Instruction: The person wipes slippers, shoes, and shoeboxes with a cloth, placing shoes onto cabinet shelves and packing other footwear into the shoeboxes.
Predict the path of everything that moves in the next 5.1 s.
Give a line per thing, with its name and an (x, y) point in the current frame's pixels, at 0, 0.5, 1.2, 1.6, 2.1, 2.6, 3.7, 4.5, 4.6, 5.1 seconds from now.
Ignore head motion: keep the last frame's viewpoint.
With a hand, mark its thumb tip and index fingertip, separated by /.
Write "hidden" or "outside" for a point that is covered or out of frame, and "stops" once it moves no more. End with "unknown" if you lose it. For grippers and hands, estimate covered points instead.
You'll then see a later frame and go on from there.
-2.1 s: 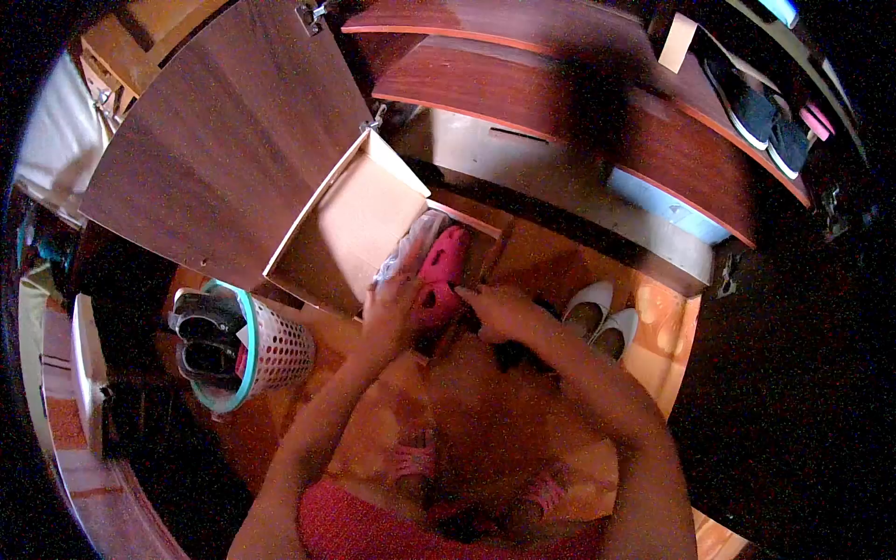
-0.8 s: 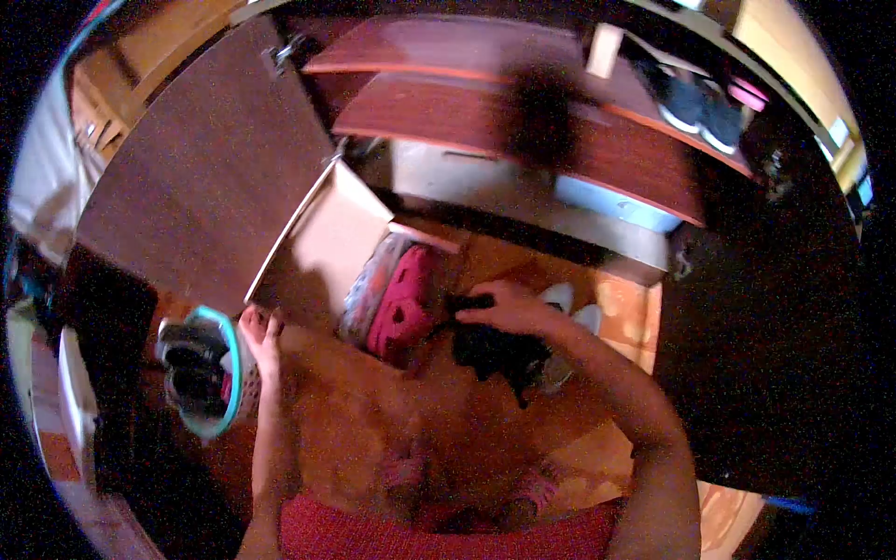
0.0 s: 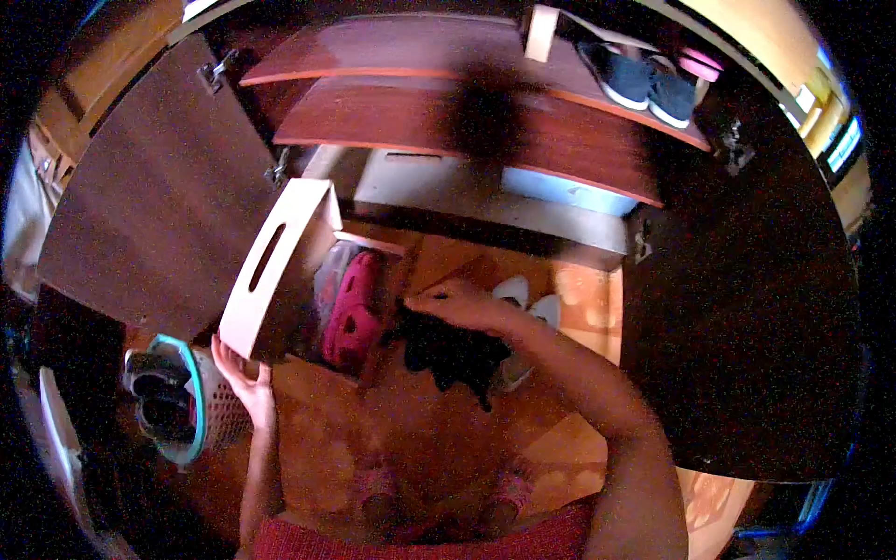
black polka-dot shoebox with pink label: (319, 291) (323, 292) (316, 296) (348, 301) (350, 307) stops
black and blue cloth: (451, 353) (452, 350) (472, 331) (471, 355) (455, 383) (365, 333) (302, 397) (307, 406) (304, 408) (240, 423)
flat brown stick: (413, 155) (413, 155) (413, 155) (413, 155) (413, 155) (413, 155) (384, 173) (267, 283) (268, 290) (287, 366)
left hand: (265, 363)/(212, 337) (277, 371)/(223, 342) (278, 361)/(218, 340) (342, 391)/(306, 368) (368, 398)/(359, 363) (377, 362)/(364, 342) (282, 404)/(298, 392) (295, 413)/(302, 393) (292, 415)/(299, 393) (232, 439)/(232, 422)
right hand: (407, 303)/(420, 315) (410, 301)/(422, 309) (444, 277)/(433, 272) (431, 316)/(426, 311) (403, 358)/(412, 332) (367, 270)/(338, 288) (397, 194)/(401, 198) (283, 312)/(283, 319) (286, 331)/(284, 319) (285, 379)/(292, 380)

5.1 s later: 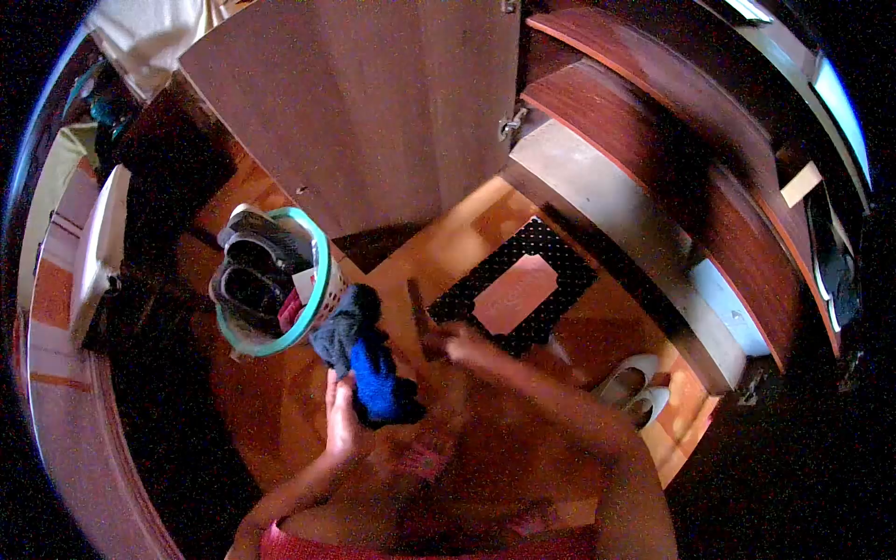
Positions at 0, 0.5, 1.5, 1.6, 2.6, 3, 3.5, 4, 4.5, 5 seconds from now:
black and blue cloth: (364, 361) (379, 363) (603, 329) (623, 310) (689, 439) (682, 434) (696, 432) (685, 435) (671, 438) (654, 434)
flat brown stick: (420, 316) (419, 338) (404, 343) stops
pair of white heeled shoes: (630, 396) (630, 396) (630, 396) (630, 396) (630, 396) (687, 383) (725, 307) (739, 155) (732, 153) (722, 138)
left hand: (346, 375)/(350, 354) (357, 366)/(357, 348) (502, 342)/(501, 312) (495, 339)/(496, 309) (677, 349)/(671, 336) (626, 399)/(622, 389) (664, 305)/(672, 297) (745, 133)/(732, 112) (772, 149)/(740, 120) (743, 147)/(743, 119)
right hand: (425, 333)/(426, 335) (405, 342)/(401, 325) (609, 331)/(622, 309) (644, 302)/(645, 291) (709, 436)/(702, 424) (696, 431)/(692, 413) (714, 439)/(709, 417) unknown

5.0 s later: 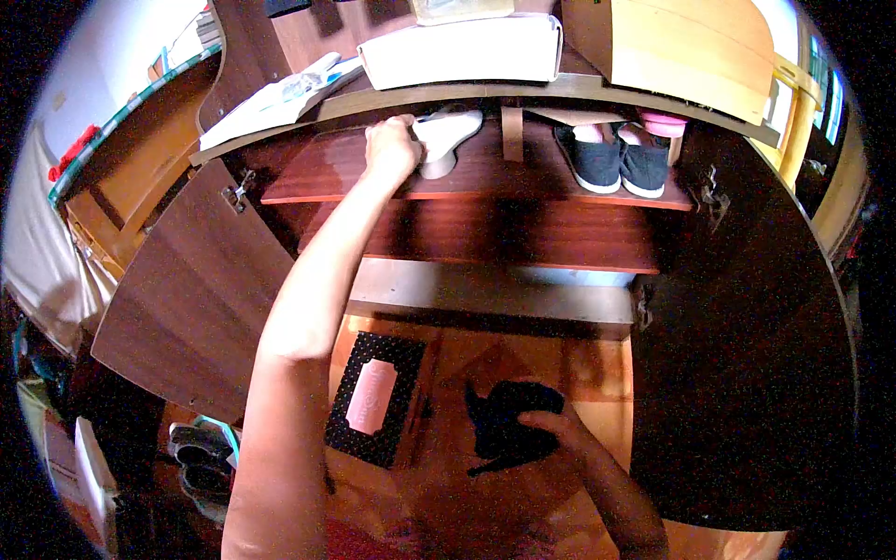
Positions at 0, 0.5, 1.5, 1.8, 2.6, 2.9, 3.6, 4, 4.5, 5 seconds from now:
black and blue cloth: (514, 424) (517, 423) (570, 439) (585, 459) (576, 465) (574, 462) (565, 447) (552, 447) (560, 452) (558, 464)
silver-gray shoebox: (574, 277) (574, 277) (574, 277) (581, 274) (584, 276) (583, 278) (579, 273) (576, 277) (563, 295) (555, 330)
left hand: (428, 150)/(416, 125) (452, 198)/(445, 155) (515, 298)/(510, 295) (509, 271)/(506, 263) (493, 262)/(499, 264) (493, 262)/(499, 265) (504, 264)/(503, 269) (514, 280)/(517, 290) (543, 312)/(560, 316) (506, 359)/(513, 359)
right hand: (517, 420)/(516, 387) (529, 403)/(524, 382) (574, 409)/(568, 406) (593, 430)/(588, 427) (585, 439)/(582, 436) (582, 438)/(580, 433) (570, 422)/(571, 421) (558, 423)/(558, 422) (567, 429)/(568, 421) (570, 437)/(567, 435)

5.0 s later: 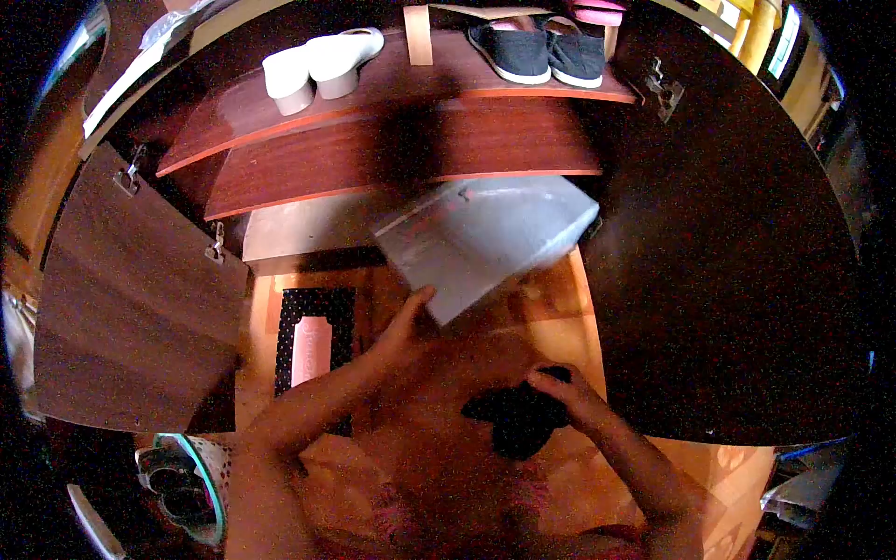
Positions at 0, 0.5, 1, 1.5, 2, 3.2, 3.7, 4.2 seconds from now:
black and blue cloth: (521, 414) (533, 430) (521, 438) (520, 446) (524, 444) (542, 415) (612, 332) (618, 318)
silver-gray shoebox: (483, 238) (490, 328) (490, 312) (467, 288) (424, 318) stops
brown fur-cuffed boot: hidden hidden hidden (486, 316) (486, 316) (507, 273) (538, 213) (553, 222)
left hand: (431, 289)/(443, 292) (424, 371)/(425, 370) (418, 339)/(422, 330) (379, 229)/(378, 217) (427, 266)/(423, 253) (470, 308)/(464, 293) (482, 271)/(464, 235) (457, 233)/(407, 170)
right hand: (529, 377)/(526, 377) (535, 394)/(527, 401) (508, 409)/(501, 398) (503, 428)/(488, 384) (504, 428)/(487, 385) (530, 395)/(522, 362) (624, 294)/(629, 223) (676, 247)/(656, 240)

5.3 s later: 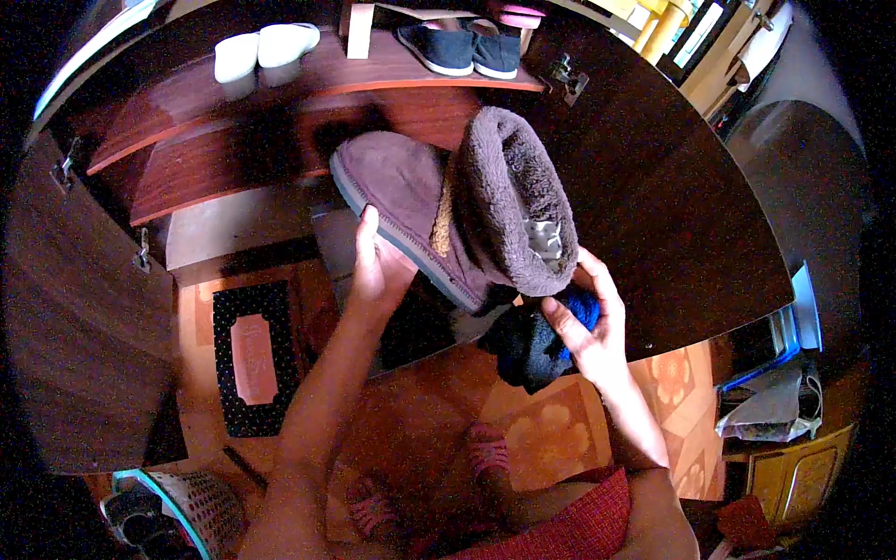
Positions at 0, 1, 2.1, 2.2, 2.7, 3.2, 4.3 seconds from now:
black and blue cloth: (539, 339) (560, 332) (503, 343) (502, 364) (490, 351) (487, 353) (489, 364)
brown fur-cuffed boot: (455, 210) (459, 217) (431, 292) (432, 293) (442, 291) (445, 294) (431, 302)
left hand: (367, 205)/(405, 182) (343, 199)/(384, 181) (402, 317)/(405, 314) (411, 312)/(415, 315) (389, 323)/(377, 306) (380, 316)/(371, 311) (364, 337)/(366, 323)
right hand: (549, 307)/(565, 251) (580, 280)/(588, 265) (488, 316)/(485, 274) (472, 337)/(463, 299) (492, 318)/(496, 292) (484, 324)/(486, 300) (486, 333)/(488, 307)

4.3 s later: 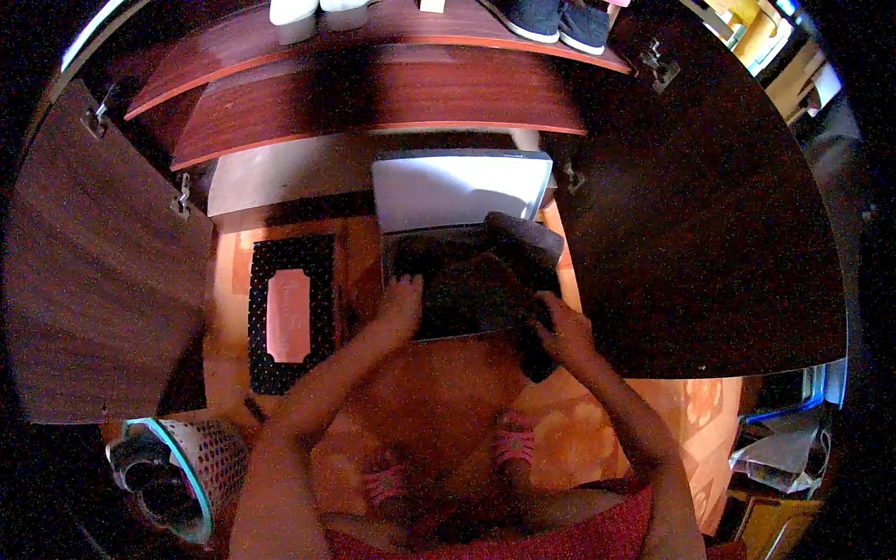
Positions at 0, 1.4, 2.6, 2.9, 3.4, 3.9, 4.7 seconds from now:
black and blue cloth: (538, 353) (557, 314) (547, 361) (551, 338) (553, 330) (536, 393) (559, 348)
silver-gray shoebox: (462, 238) (462, 238) (462, 238) (462, 238) (465, 239) (470, 257) (473, 273)
left hand: (411, 305)/(415, 290) (429, 247)/(437, 232) (445, 255)/(444, 231) (444, 247)/(446, 228) (399, 177)/(402, 144) (386, 201)/(382, 172) (390, 300)/(374, 279)
right hand: (540, 319)/(546, 292) (530, 274)/(518, 229) (529, 343)/(513, 307) (539, 313)/(527, 267) (535, 309)/(514, 277) (526, 376)/(518, 319) (568, 315)/(575, 280)

